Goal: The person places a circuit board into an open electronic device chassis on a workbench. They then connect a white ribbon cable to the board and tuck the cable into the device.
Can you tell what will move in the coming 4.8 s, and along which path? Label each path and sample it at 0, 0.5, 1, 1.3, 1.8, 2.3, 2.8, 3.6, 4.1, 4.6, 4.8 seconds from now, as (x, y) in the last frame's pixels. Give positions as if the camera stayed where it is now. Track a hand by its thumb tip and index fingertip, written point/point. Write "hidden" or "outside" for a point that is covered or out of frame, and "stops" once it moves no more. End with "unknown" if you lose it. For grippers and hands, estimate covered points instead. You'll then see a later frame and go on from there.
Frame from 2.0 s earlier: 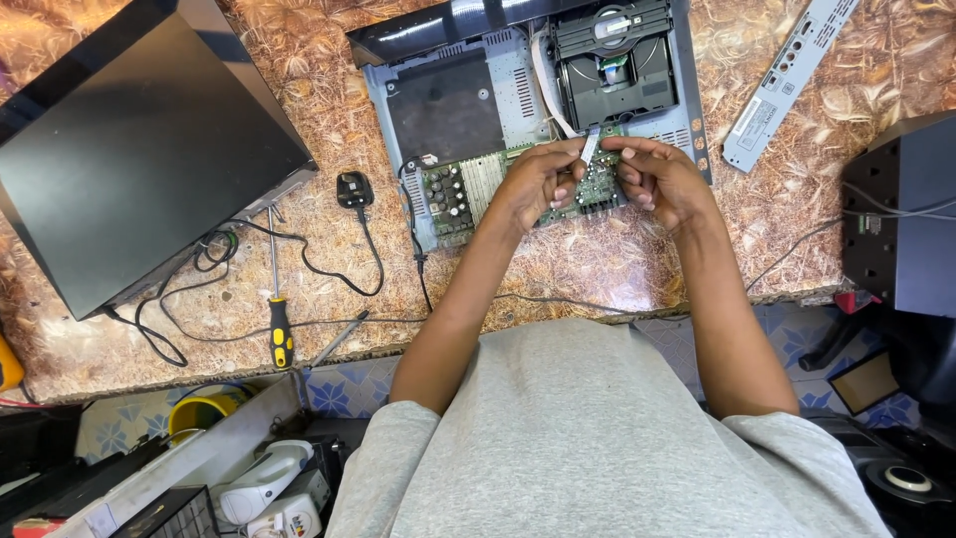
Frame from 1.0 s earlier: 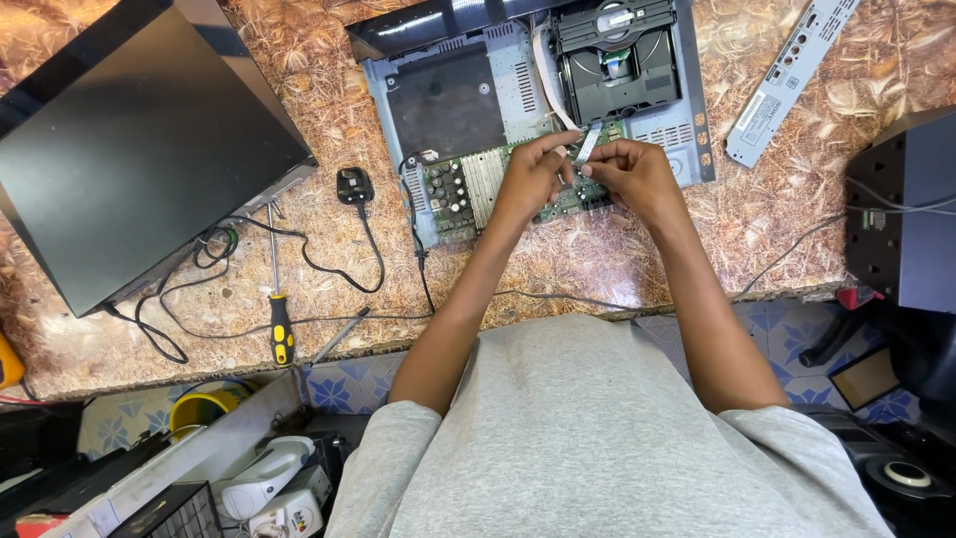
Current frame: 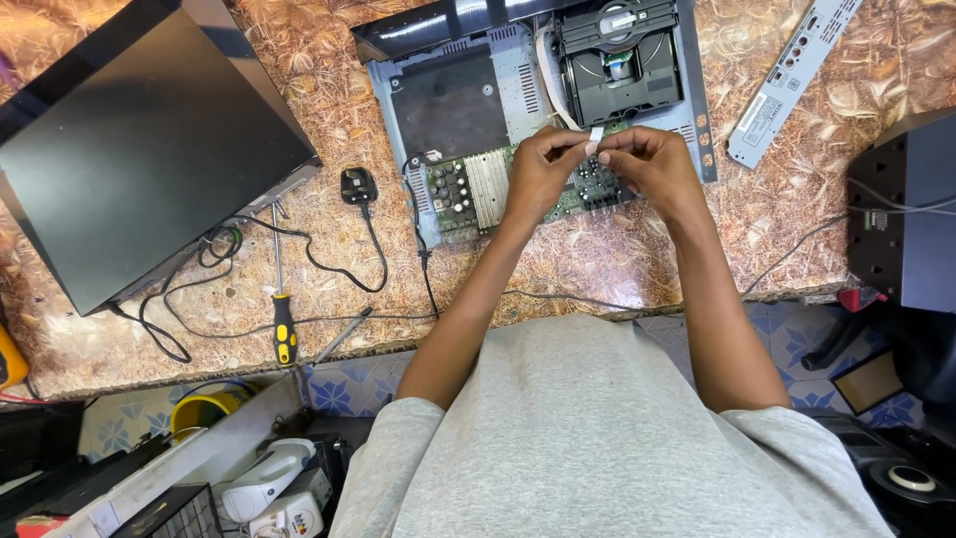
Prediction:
right hand: (601, 158)/(605, 149) (601, 142)/(606, 138) (609, 144)/(609, 141) stops

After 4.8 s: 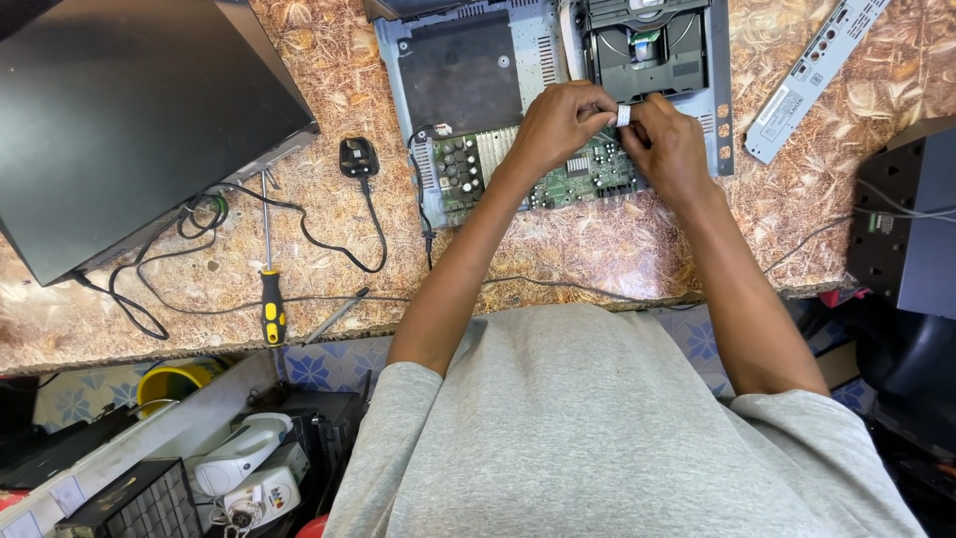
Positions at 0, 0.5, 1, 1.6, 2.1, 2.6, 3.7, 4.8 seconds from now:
left hand: (616, 118)/(616, 117) (615, 116)/(616, 116) (595, 127)/(605, 135) (583, 136)/(609, 136) (594, 132)/(615, 120) (590, 122)/(609, 120) (592, 121)/(609, 121) (606, 126)/(610, 130)

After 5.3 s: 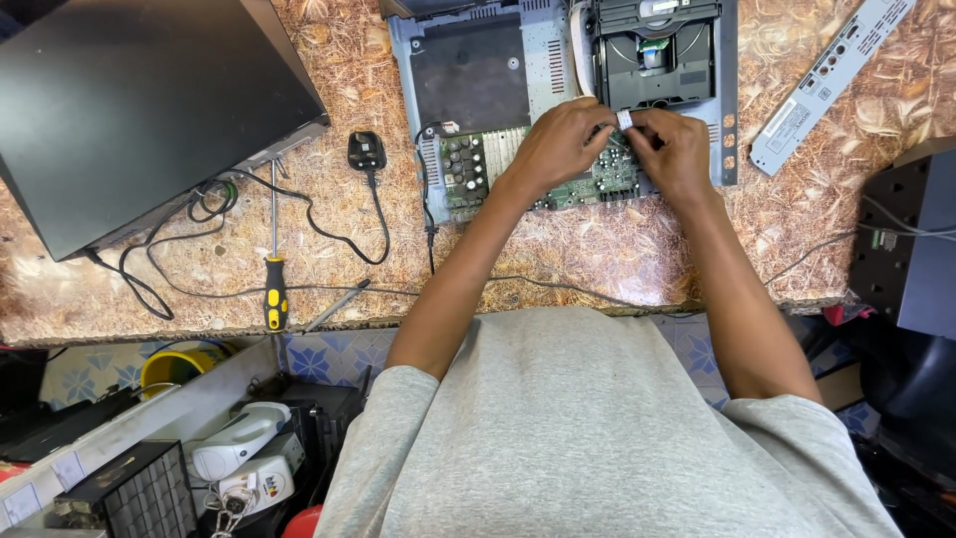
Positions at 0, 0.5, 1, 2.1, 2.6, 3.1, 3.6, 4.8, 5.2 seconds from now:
right hand: (626, 127)/(626, 121) (627, 123)/(628, 128) (630, 126)/(628, 131) (637, 136)/(632, 133) (637, 135)/(630, 133) (646, 140)/(635, 134) (639, 134)/(635, 131) (632, 125)/(632, 132) (620, 126)/(632, 126)

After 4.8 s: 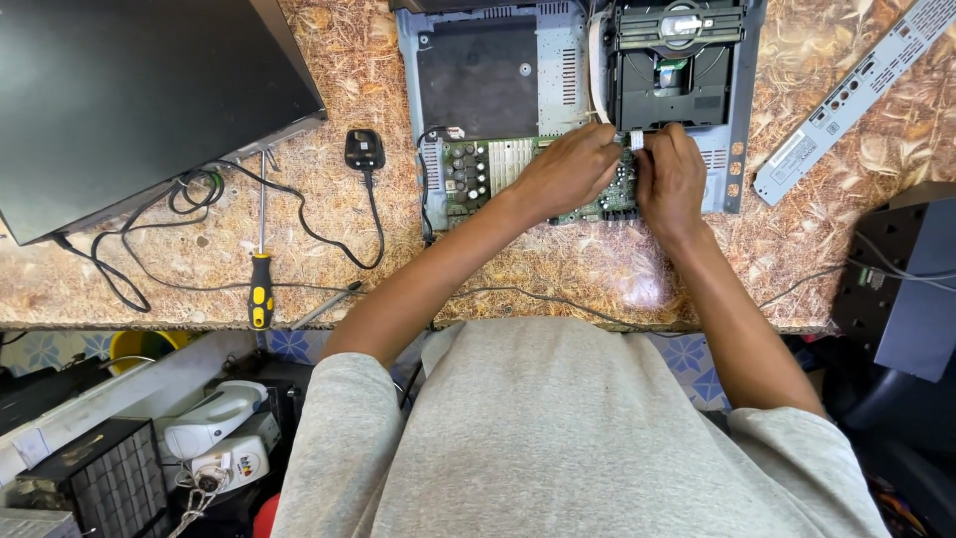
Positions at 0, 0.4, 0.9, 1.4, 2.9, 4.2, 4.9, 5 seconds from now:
right hand: (640, 148)/(641, 156) (630, 149)/(642, 151) (627, 152)/(643, 152) (627, 148)/(642, 152) (634, 155)/(640, 153) (645, 162)/(641, 160) stops

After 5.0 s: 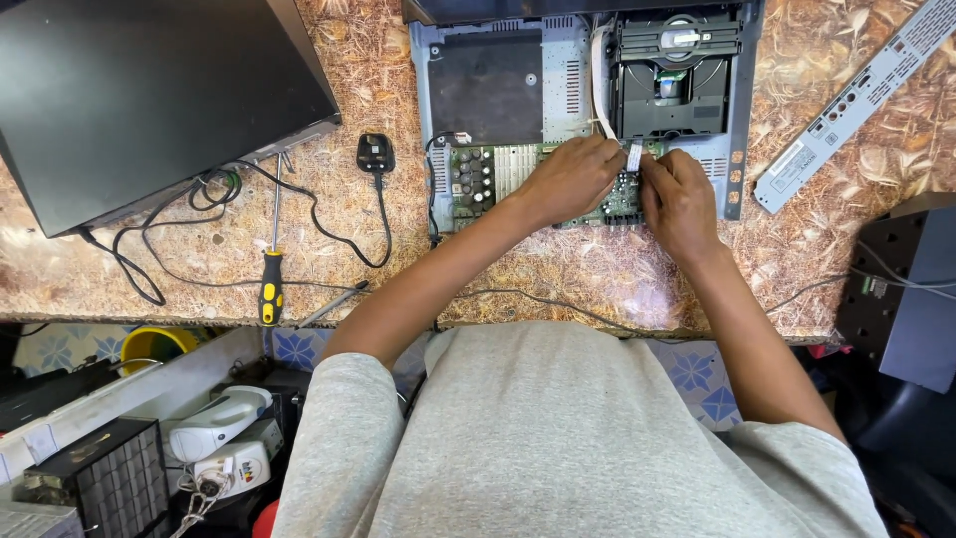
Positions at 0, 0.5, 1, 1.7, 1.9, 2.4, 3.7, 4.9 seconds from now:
left hand: (611, 171)/(617, 161) (611, 172)/(616, 162) (611, 175)/(614, 162) (612, 175)/(616, 164) (612, 175)/(617, 164) (605, 152)/(622, 140) (596, 143)/(618, 144) (612, 143)/(616, 140)
right hand: (648, 172)/(641, 166) (652, 173)/(641, 159) (649, 175)/(642, 163) (646, 172)/(646, 167) (648, 173)/(645, 167) (663, 171)/(654, 159) (631, 161)/(635, 153) (657, 162)/(655, 159)

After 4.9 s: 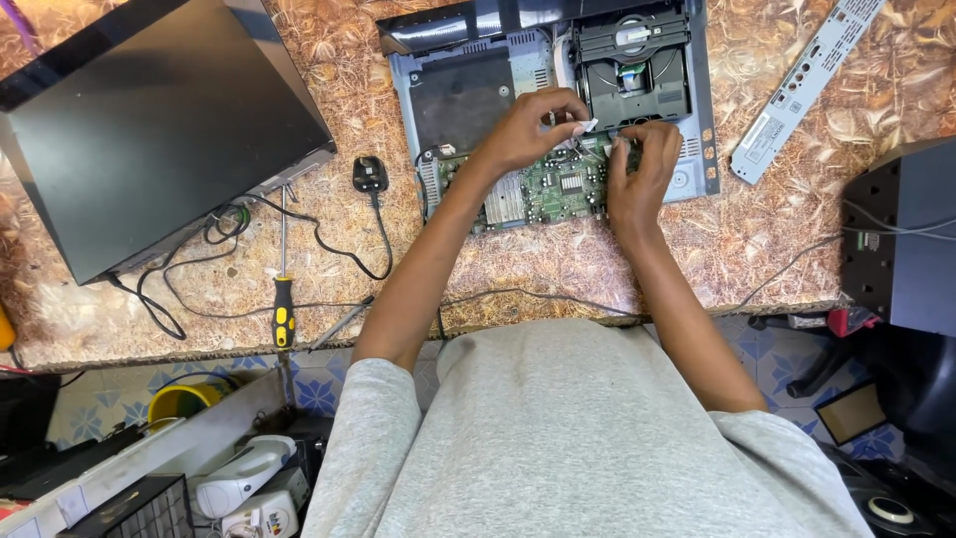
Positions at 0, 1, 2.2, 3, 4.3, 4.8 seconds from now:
left hand: (582, 128)/(586, 125) (583, 137)/(598, 82) (563, 118)/(575, 118) (566, 116)/(575, 118) (580, 124)/(572, 123) (568, 150)/(580, 139)
right hand: (628, 140)/(625, 137) (591, 137)/(596, 132) (597, 130)/(591, 134) (590, 139)/(595, 134) (594, 149)/(591, 150) (601, 140)/(595, 142)

